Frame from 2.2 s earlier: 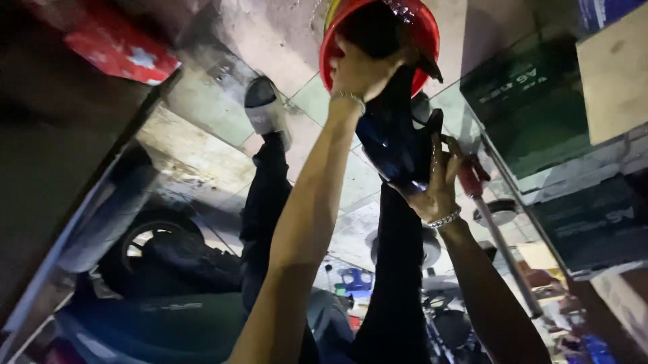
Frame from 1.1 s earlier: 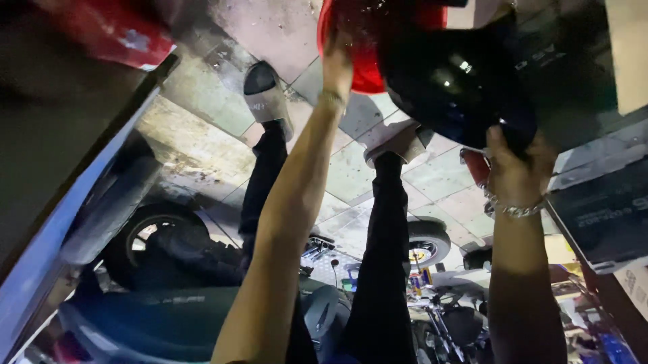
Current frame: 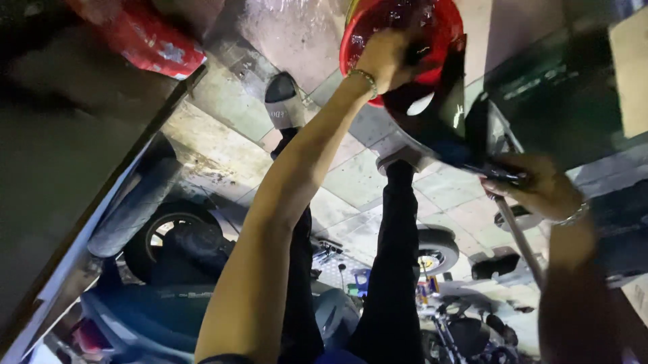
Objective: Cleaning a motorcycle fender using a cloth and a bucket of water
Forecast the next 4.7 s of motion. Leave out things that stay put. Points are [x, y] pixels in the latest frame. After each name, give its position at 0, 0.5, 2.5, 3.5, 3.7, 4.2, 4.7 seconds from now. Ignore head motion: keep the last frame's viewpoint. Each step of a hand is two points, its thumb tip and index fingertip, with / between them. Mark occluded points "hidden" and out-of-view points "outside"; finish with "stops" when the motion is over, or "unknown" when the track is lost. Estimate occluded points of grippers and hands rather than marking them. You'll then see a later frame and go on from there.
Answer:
glossy black motorcycle fender: [446, 126] [453, 134] [441, 133] [371, 102] [378, 88] [371, 56] [375, 82]
left hand: [402, 64]/[409, 43] [428, 54]/[428, 38] [338, 30]/[361, 28] [283, 38]/[284, 36] [271, 67]/[251, 78] [293, 83]/[291, 89] [315, 101]/[311, 98]
right hand: [485, 186]/[483, 176] [480, 147]/[500, 140] [493, 186]/[494, 184] [464, 134]/[470, 130] [464, 68]/[462, 52] [427, 36]/[430, 36] [396, 131]/[422, 109]

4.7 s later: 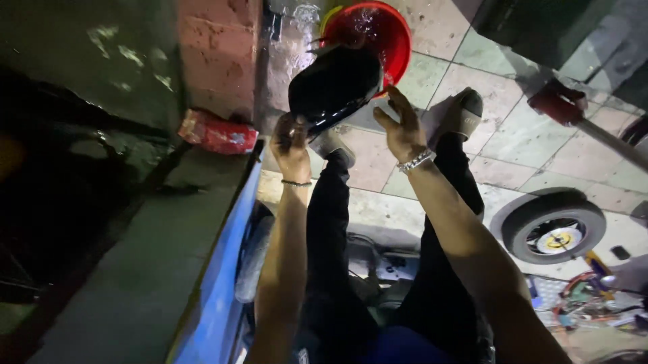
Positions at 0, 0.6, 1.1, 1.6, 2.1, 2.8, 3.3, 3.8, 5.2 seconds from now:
glossy black motorcycle fender: [334, 86] [314, 124] [319, 151] [337, 167] [465, 150] [392, 136] [523, 118] [568, 57] hidden
left hand: [302, 117]/[300, 117] [257, 187]/[262, 192] [248, 196]/[242, 190] [257, 212]/[259, 207] [435, 231]/[427, 229] [403, 244]/[393, 230] [520, 221]/[509, 223] [577, 107]/[582, 87] unknown
right hand: [375, 109]/[389, 84] [386, 204]/[387, 183] [387, 222]/[380, 212] [374, 207]/[394, 186] [427, 197]/[433, 181] [432, 213]/[426, 200] [556, 205]/[565, 193] outside [541, 125]/[587, 105]

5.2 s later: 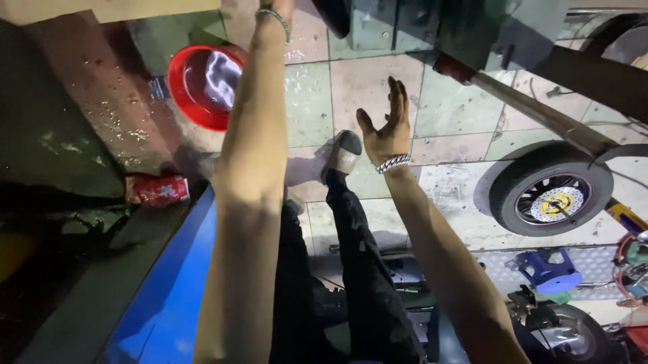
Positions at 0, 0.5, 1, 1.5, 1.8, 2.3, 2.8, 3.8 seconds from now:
glossy black motorcycle fender: hidden [340, 25] [432, 43] [500, 48] [477, 62] [474, 104] hidden hidden
red bucket with yellow handle: [208, 87] [208, 87] [208, 87] [208, 87] [208, 87] [208, 87] [208, 87] [247, 112]
right hand: [360, 111]/[391, 77] [357, 132]/[387, 103] [367, 172]/[385, 142] [376, 168]/[387, 149] [371, 170]/[390, 148] [318, 166]/[331, 149] [277, 183]/[288, 167] [292, 199]/[305, 185]

